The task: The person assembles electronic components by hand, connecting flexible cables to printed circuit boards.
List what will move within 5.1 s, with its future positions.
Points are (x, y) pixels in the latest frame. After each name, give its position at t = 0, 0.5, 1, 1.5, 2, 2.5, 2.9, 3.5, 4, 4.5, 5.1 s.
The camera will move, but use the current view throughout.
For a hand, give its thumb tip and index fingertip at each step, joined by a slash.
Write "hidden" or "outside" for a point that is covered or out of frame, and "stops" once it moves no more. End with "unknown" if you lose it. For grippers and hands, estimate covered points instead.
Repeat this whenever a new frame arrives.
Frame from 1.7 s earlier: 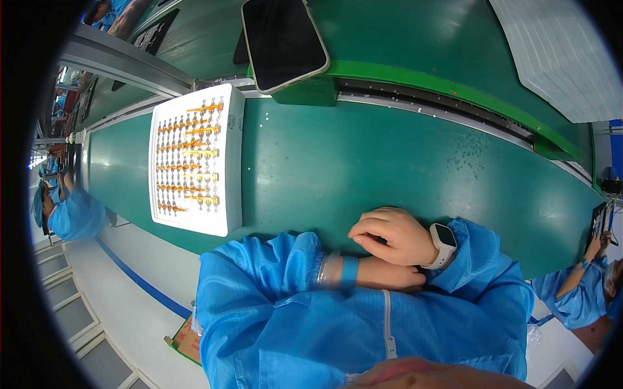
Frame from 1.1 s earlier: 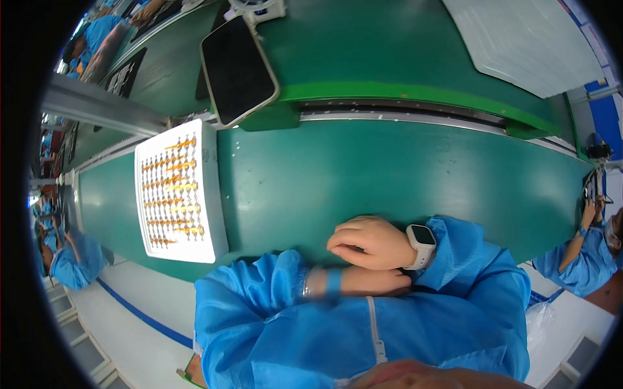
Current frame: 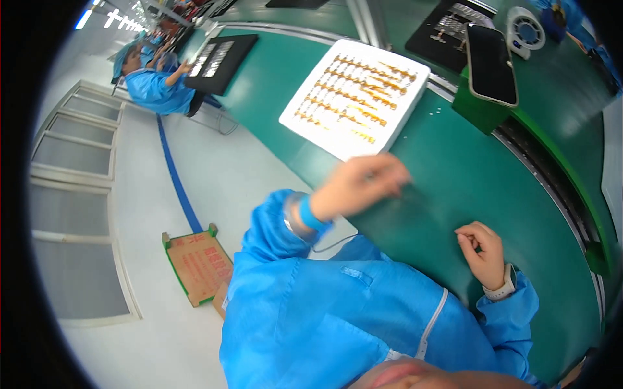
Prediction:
black foam tray: (222, 63) (222, 63) (222, 63) (228, 65) (233, 107) (224, 116) (215, 129) (426, 252) (453, 239) (448, 242) (448, 242)
gray circuit board panel: (218, 58) (218, 58) (218, 58) (222, 62) (226, 104) (216, 114) (204, 79) (429, 262) (451, 243) stops
gray circuit board panel: (202, 58) (202, 58) (202, 58) (208, 64) (223, 79) (221, 85) (176, 157) (486, 315) (499, 283) (504, 290) (494, 281)
left hand: (397, 177)/(403, 179) (233, 92)/(232, 101) (207, 93)/(216, 104) (223, 97)/(222, 99) (203, 168)/(211, 162) (216, 147)/(218, 138) (173, 204)/(172, 195) (342, 217)/(372, 206) (340, 231)/(354, 206) (313, 158)/(315, 151) (319, 144)/(317, 135)
right hand: (460, 238)/(458, 235) (468, 235)/(466, 231) (475, 235)/(473, 230) (476, 230)/(474, 227) (476, 224)/(473, 219) (473, 223)/(472, 219) (468, 221)/(464, 216) (539, 301)/(528, 281) (533, 288)/(550, 280) (520, 294)/(528, 283) (527, 295)/(536, 284)

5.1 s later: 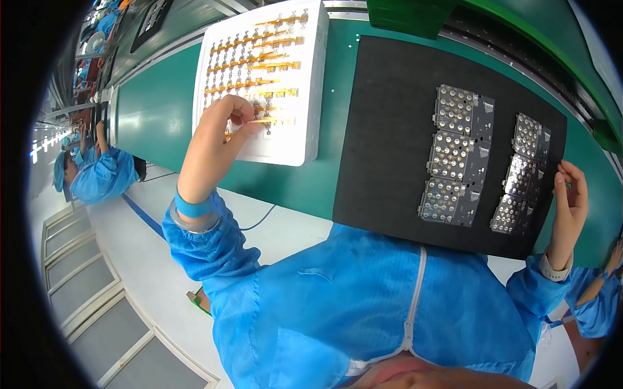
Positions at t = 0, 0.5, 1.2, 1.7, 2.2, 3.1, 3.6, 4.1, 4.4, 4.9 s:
orange flex cable: hidden hidden (410, 181) (450, 223) (477, 254) (474, 218) (476, 218) (482, 218) stops
orange flex cable: hidden hidden hidden hidden hidden hidden hidden (489, 233) (483, 217) (487, 178)
left hand: (254, 127)/(246, 119) (245, 120)/(240, 111) (380, 183)/(383, 169) (455, 286)/(470, 273) (452, 262)/(462, 248) (423, 236)/(453, 214) (426, 232)/(459, 214) (465, 237)/(481, 221) (452, 225)/(467, 211) (441, 207)/(460, 179)
right hand: (557, 176)/(560, 162) (516, 235)/(524, 219) (514, 327)/(518, 321) (479, 273)/(456, 287) (473, 264)/(467, 268) (477, 216)/(482, 224) (477, 216)/(481, 224) (492, 237)/(489, 236) (484, 225)/(484, 226) (486, 176)/(489, 186)

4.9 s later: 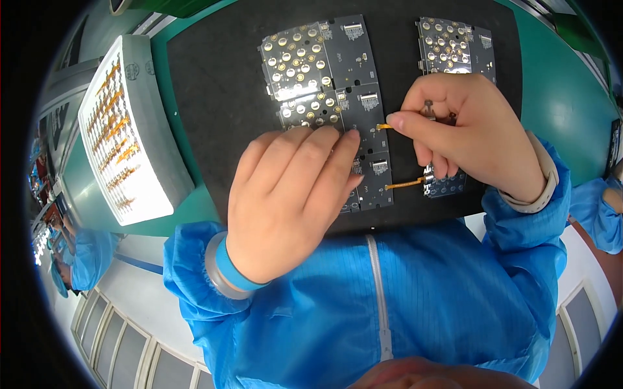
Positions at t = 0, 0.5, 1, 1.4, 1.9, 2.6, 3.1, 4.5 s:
orange flex cable: hidden hidden (404, 113) (382, 98) (374, 84) (382, 63) hidden (184, 254)
left hand: (342, 186)/(351, 145) (338, 173)/(375, 130) (358, 135)/(371, 103) (331, 136)/(340, 94) (328, 130)/(335, 89) (312, 110)/(313, 77) (317, 111)/(347, 64) (136, 181)/(125, 177)
right hand: (396, 123)/(408, 134) (400, 124)/(406, 128) (419, 109)/(410, 89) (398, 102)/(397, 103) (382, 89)/(394, 101) (388, 61)/(400, 75) unknown

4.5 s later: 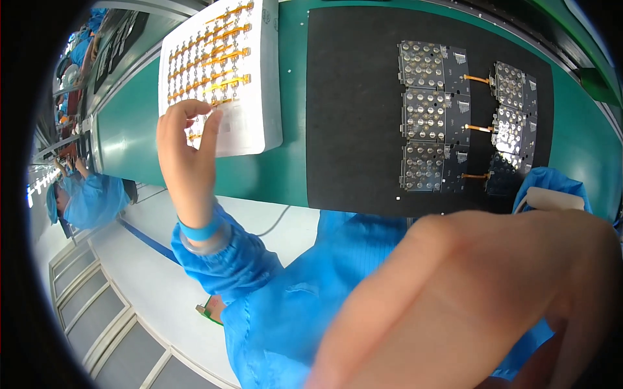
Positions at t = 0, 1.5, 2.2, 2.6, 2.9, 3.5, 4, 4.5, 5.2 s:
orange flex cable: hidden hidden (534, 119) (526, 120) (535, 114) (528, 108) (527, 107) (526, 108) (522, 93)
orange flex cable: hidden hidden hidden (544, 132) (554, 119) (548, 115) (547, 115) (547, 116) (545, 123)
left hand: (216, 117)/(208, 108) (535, 95)/(547, 87) (519, 117)/(531, 104) (499, 119)/(512, 99) (494, 107)/(502, 94) (485, 114)/(512, 97) (483, 109)/(513, 98) (483, 110)/(512, 99) (491, 99)/(512, 85)
right hand: (374, 188)/(326, 132) (551, 103)/(542, 105) (542, 133)/(530, 114) (533, 131)/(539, 120) (539, 118)/(543, 111) (530, 109)/(536, 102) (530, 109)/(533, 101) (529, 109)/(534, 100) (530, 125)/(519, 101)

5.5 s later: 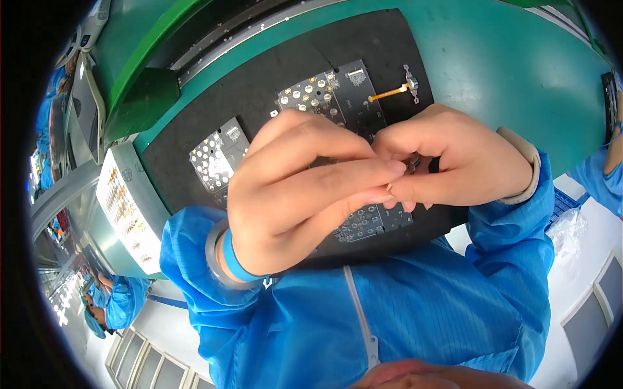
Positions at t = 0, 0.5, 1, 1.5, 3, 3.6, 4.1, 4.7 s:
gray circuit board panel: (240, 194) (240, 194) (240, 194) (240, 194) (240, 194) (240, 194) (240, 194) (236, 176)
orange flex cable: (397, 181) (389, 157) (393, 157) (394, 164) hidden (391, 122) stops
left hand: (374, 206)/(382, 173) (348, 165)/(358, 143) (353, 176)/(359, 153) (356, 176)/(363, 155) (364, 183)/(377, 163) (359, 241)/(364, 225) (340, 216)/(370, 187) (202, 184)/(184, 158)
right hand: (387, 197)/(377, 189) (410, 159)/(394, 158) (413, 163)/(411, 158) (409, 165)/(397, 165) (397, 169)/(364, 140) (403, 185)/(414, 189) (394, 180)/(407, 186) (440, 110)/(435, 97)

